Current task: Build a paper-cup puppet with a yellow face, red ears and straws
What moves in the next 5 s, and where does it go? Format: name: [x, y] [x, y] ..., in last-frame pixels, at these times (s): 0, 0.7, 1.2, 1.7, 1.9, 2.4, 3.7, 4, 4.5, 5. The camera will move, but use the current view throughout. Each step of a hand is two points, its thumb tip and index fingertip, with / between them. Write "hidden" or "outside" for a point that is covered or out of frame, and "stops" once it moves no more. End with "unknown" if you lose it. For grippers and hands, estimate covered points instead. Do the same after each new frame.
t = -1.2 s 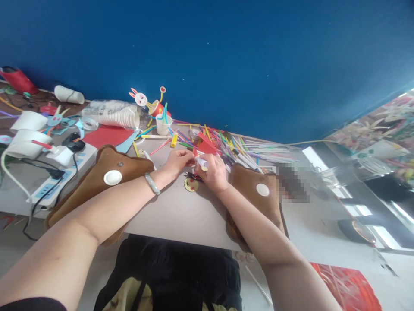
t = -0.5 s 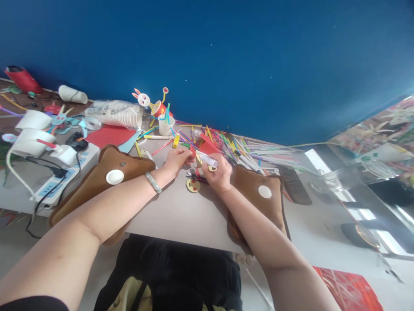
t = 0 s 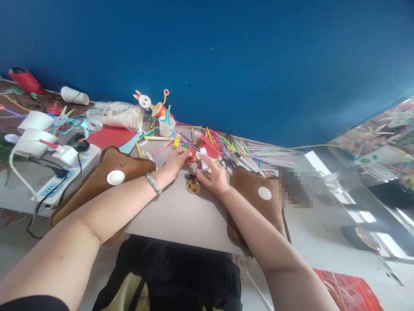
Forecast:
white glue tube: [204, 159] [195, 160] [190, 163] [190, 167] [190, 168] [191, 170] [201, 155] [218, 149] [210, 154] [211, 156]
red and yellow paper ear: [192, 153] [190, 151] [190, 149] [193, 148] [195, 147] [196, 149] [190, 145] [194, 147] [202, 168] [205, 176]
left hand: [192, 154]/[192, 155] [192, 147]/[189, 148] [192, 147]/[188, 150] [195, 148]/[193, 150] [196, 149]/[193, 151] [198, 151]/[195, 153] [190, 141]/[189, 145] [196, 148]/[195, 149] [203, 168]/[200, 170] [206, 176]/[203, 179]
right hand: [199, 168]/[197, 156] [193, 176]/[187, 166] [190, 177]/[184, 170] [190, 178]/[183, 171] [190, 178]/[182, 172] [189, 178]/[184, 172] [200, 160]/[200, 159] [217, 148]/[212, 149] [210, 155]/[203, 153] [210, 156]/[204, 157]

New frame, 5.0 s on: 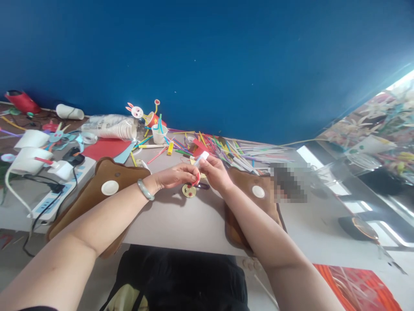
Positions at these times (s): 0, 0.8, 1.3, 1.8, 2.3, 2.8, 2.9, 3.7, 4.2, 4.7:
white glue tube: [202, 160] [204, 160] [204, 159] [203, 160] [203, 158] [209, 155] [206, 158] [196, 171] stops
red and yellow paper ear: [197, 180] [200, 185] [201, 185] [201, 184] [200, 181] [184, 153] [184, 154] [188, 160] stops
left hand: [198, 179]/[196, 183] [202, 185]/[199, 188] [203, 186]/[200, 188] [203, 185]/[200, 188] [202, 181]/[198, 183] [187, 153]/[185, 158] [186, 154]/[184, 159] [191, 159]/[187, 164] [190, 161]/[191, 162] [186, 158]/[187, 162]
right hand: [200, 159]/[196, 161] [199, 160]/[202, 163] [200, 159]/[204, 163] [196, 163]/[198, 164] [196, 160]/[197, 163] [207, 157]/[207, 151] [203, 160]/[205, 153] [192, 171]/[189, 164] [192, 170]/[190, 165] [194, 170]/[193, 166]

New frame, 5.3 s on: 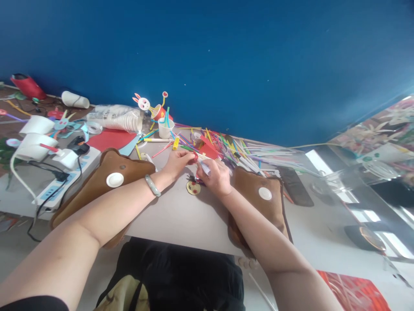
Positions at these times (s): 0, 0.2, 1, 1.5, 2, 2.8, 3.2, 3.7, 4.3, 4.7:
white glue tube: [205, 168] [205, 168] [204, 166] [205, 167] [206, 166] [203, 166] [200, 164] [197, 160] stops

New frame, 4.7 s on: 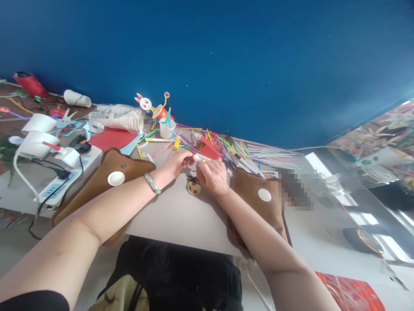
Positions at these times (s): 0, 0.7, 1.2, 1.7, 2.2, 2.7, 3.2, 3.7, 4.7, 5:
white glue tube: [197, 159] [201, 163] [200, 161] [216, 152] [218, 163] [222, 161] [215, 167] [219, 162] stops
red and yellow paper ear: [193, 157] [194, 156] [194, 156] [195, 155] [200, 158] [201, 161] [203, 177] [204, 170] [202, 158] [202, 159]
round yellow paper face: [193, 187] [193, 187] [193, 187] [193, 187] [193, 187] [193, 187] [190, 187] [188, 178] [204, 171] [203, 172]
left hand: [194, 154]/[192, 156] [194, 153]/[191, 156] [195, 153]/[192, 156] [196, 153]/[195, 157] [203, 164]/[202, 168] [200, 172]/[197, 168] [189, 187]/[185, 173] [185, 177]/[184, 171] [202, 169]/[199, 169] [200, 169]/[198, 169]
right hand: [198, 167]/[198, 167] [200, 167]/[199, 164] [200, 167]/[199, 163] [213, 158]/[216, 150] [202, 162]/[203, 162] [205, 159]/[207, 163] [202, 174]/[207, 176] [203, 166]/[209, 168] [208, 157]/[207, 161] [207, 158]/[206, 161]

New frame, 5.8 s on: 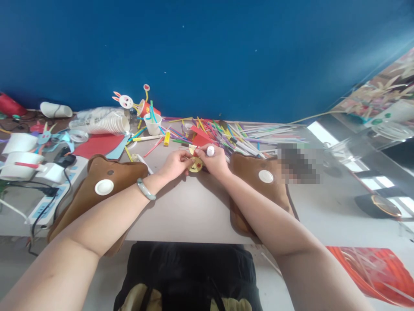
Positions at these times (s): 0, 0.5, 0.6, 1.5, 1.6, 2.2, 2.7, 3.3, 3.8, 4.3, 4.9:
left hand: [197, 159]/[193, 161] [196, 159]/[193, 163] [195, 158]/[193, 163] [189, 156]/[193, 156] [193, 156]/[192, 158] [191, 154]/[190, 158] stops

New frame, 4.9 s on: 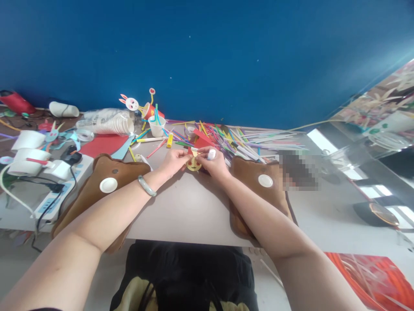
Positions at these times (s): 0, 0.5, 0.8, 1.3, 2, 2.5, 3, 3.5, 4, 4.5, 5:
white glue tube: [212, 155] [212, 155] [215, 152] [211, 156] [208, 159] [206, 164] [207, 162] [209, 163] [208, 162] [206, 160] [217, 150]
red and yellow paper ear: [192, 152] [191, 152] [186, 150] [186, 159] [182, 160] [180, 160] [179, 162] hidden hidden hidden hidden
round yellow paper face: [194, 164] [193, 164] [190, 162] [187, 172] [183, 172] stops
left hand: [194, 154]/[191, 161] [195, 157]/[190, 162] [189, 154]/[186, 158] [188, 164]/[182, 166] [184, 166]/[183, 162] [183, 166]/[180, 154] [181, 164]/[180, 152] [190, 168]/[190, 168] [190, 165]/[202, 164] [177, 153]/[187, 149] [186, 150]/[186, 148]
right hand: [197, 157]/[198, 153] [196, 158]/[198, 153] [199, 153]/[201, 151] [203, 165]/[206, 164] [206, 163]/[205, 164] [200, 172]/[206, 167] [200, 172]/[205, 167] [202, 172]/[206, 173] [205, 167]/[205, 169] [206, 164]/[207, 165] [200, 154]/[202, 155]

